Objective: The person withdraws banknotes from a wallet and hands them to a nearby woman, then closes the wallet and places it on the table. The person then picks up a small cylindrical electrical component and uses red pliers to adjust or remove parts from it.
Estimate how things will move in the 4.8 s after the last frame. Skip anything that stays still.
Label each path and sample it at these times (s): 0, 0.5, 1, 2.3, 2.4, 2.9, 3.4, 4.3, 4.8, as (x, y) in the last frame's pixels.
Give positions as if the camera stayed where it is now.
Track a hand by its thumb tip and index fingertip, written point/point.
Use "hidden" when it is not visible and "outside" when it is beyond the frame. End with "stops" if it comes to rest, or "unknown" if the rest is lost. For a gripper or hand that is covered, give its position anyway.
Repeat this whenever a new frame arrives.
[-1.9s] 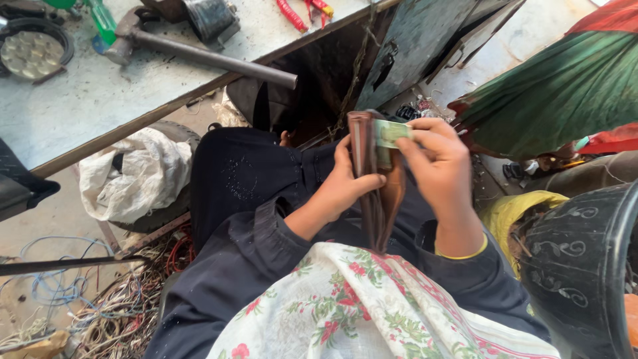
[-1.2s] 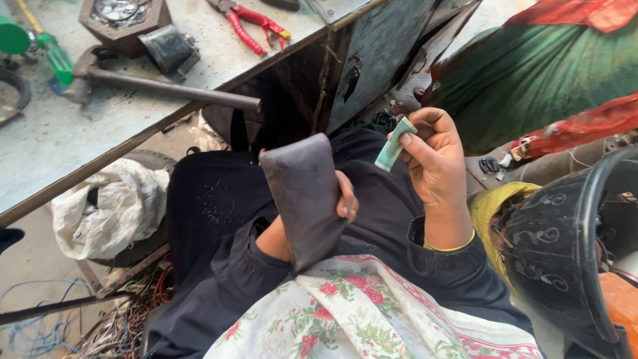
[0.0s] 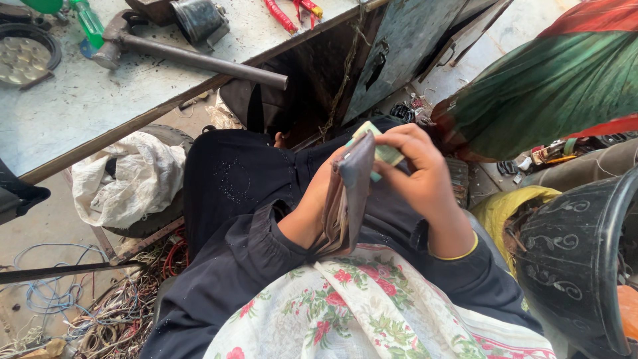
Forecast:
brown leather wallet: (349, 194) (351, 197) (345, 198) (319, 193) (320, 192) (328, 196) (306, 196) (270, 209) (273, 203)
blue-green banknote: (379, 147) (387, 155) (387, 140) (370, 142) (367, 143) (378, 140) (344, 143) (400, 34) outside
left hand: (358, 159)/(365, 146) (359, 156)/(360, 155) (351, 158)/(356, 153) (352, 147)/(352, 156) (351, 147)/(350, 155) (354, 153)/(347, 160) (324, 145)/(327, 155) (269, 158)/(292, 155) (282, 154)/(302, 158)
right hand: (375, 166)/(376, 143) (387, 149)/(381, 139) (404, 124)/(389, 119) (391, 125)/(384, 122) (389, 132)/(377, 129) (379, 145)/(387, 110) (365, 147)/(353, 123) (408, 45)/(416, 29) outside

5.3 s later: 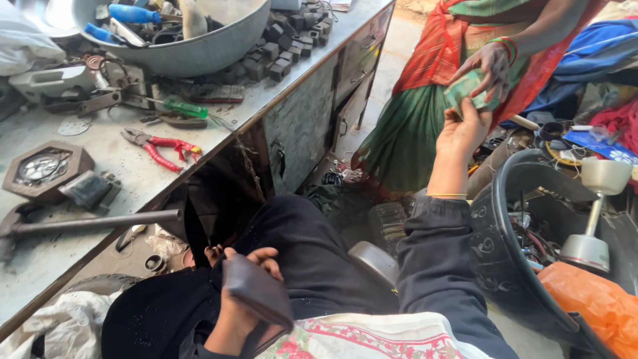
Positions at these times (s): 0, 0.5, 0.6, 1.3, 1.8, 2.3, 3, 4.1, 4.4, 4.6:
brown leather wallet: (258, 292) (280, 285) (273, 277) (257, 258) (259, 260) (270, 263) (271, 265) (281, 267) (274, 267) (257, 272)
blue-green banknote: (470, 93) (508, 91) hidden hidden hidden hidden hidden hidden hidden hidden
yellow-green banknote: hidden hidden hidden hidden hidden hidden hidden (273, 223) (319, 146) (354, 119)
left hand: (224, 247)/(275, 251) (275, 276)/(284, 254) (262, 258)/(277, 249) (256, 256)/(245, 231) (256, 251)/(250, 232) (258, 272)/(261, 239) (263, 263)/(261, 233) (271, 250)/(265, 235) (259, 250)/(263, 241) (235, 245)/(257, 244)
right hand: (472, 81)/(489, 71) (530, 85)/(518, 78) (504, 79)/(479, 73) (275, 236)/(276, 220) (269, 239)/(271, 233) (281, 236)/(270, 235) (269, 243)/(267, 235) (291, 206)/(288, 203) (337, 157)/(335, 120) (364, 127)/(356, 113)

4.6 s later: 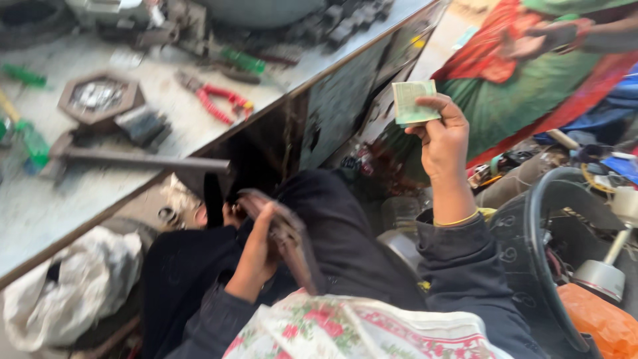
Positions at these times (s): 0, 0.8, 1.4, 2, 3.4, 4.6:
brown leather wallet: (284, 239) (286, 233) (271, 214) (286, 200) (293, 209) (285, 216)
yellow-green banknote: (415, 102) (511, 87) hidden hidden hidden hidden
left hand: (268, 208)/(287, 212) (259, 209)/(286, 207) (259, 200)/(278, 198) (254, 203)/(297, 196) (264, 207)/(291, 203) (255, 206)/(279, 202)
right hand: (423, 113)/(420, 95) (520, 98)/(524, 73) (346, 169)/(344, 132) (300, 231)/(300, 208) (298, 216)/(300, 182) (293, 230)/(295, 177)

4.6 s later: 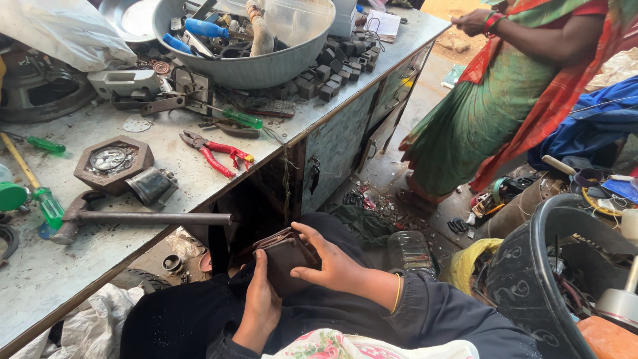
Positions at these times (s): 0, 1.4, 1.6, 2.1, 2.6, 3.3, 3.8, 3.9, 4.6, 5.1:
brown leather wallet: (287, 261) (249, 283) (251, 281) (289, 264) (290, 265) (289, 262) (291, 256) stops
left hand: (258, 253)/(281, 247) (252, 254)/(266, 265) (230, 262)/(265, 265) (258, 248)/(290, 245) (258, 248)/(289, 246) (258, 249)/(288, 244) (276, 256)/(291, 248) (279, 258)/(293, 246) (278, 259)/(288, 245) (277, 259)/(288, 249)
right hand: (295, 277)/(295, 223) (404, 174)/(346, 168) (358, 207)/(337, 177) (303, 266)/(294, 234) (302, 269)/(292, 235) (300, 274)/(294, 233) (302, 277)/(296, 226) (303, 274)/(296, 224) stops

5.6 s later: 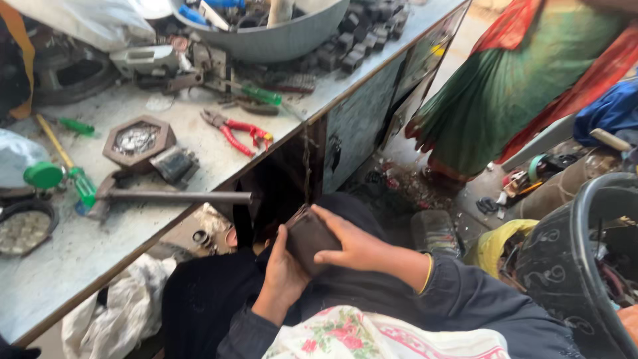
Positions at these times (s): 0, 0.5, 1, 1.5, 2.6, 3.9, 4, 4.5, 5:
brown leather wallet: (312, 240) (308, 242) (308, 244) (295, 237) (295, 235) (305, 251) (298, 256) (310, 262) (312, 263)
left hand: (281, 227)/(311, 223) (276, 227)/(304, 221) (277, 227)/(306, 223) (250, 231)/(289, 221) (258, 232)/(286, 221) (280, 228)/(296, 227) (278, 228)/(297, 228) (301, 240)/(300, 228) (305, 241)/(298, 227)
right hand: (318, 261)/(316, 206) (314, 258)/(314, 205) (314, 266)/(312, 210) (314, 267)/(309, 213) (319, 258)/(307, 215) (334, 267)/(316, 269) (329, 272)/(312, 274) (321, 251)/(311, 236) (324, 250)/(321, 243)

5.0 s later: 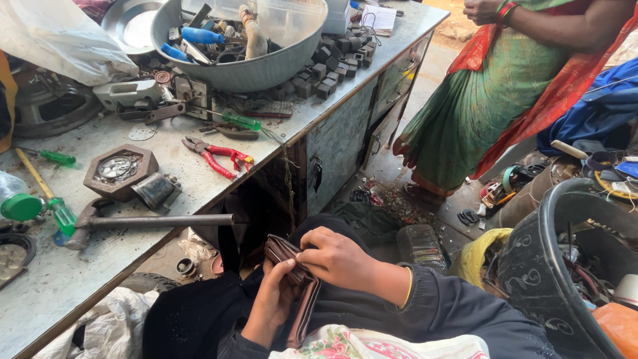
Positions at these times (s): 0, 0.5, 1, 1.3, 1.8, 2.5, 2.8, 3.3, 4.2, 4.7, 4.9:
brown leather wallet: (297, 281) (297, 279) (279, 277) (283, 262) (296, 249) (294, 241) (309, 235) (307, 235) (303, 236) stops
left hand: (289, 260)/(283, 247) (288, 258)/(282, 245) (259, 247)/(281, 244) (265, 247)/(283, 243) (280, 251)/(272, 234) (277, 248)/(264, 236) (286, 249)/(279, 247) (291, 254)/(278, 239) stops
right hand: (307, 267)/(304, 260) (307, 267)/(300, 258) (312, 310)/(284, 260) (307, 296)/(299, 264) (309, 259)/(311, 219) (313, 251)/(305, 216) (326, 224)/(321, 203) (324, 221)/(319, 199) (319, 222)/(313, 201) stops

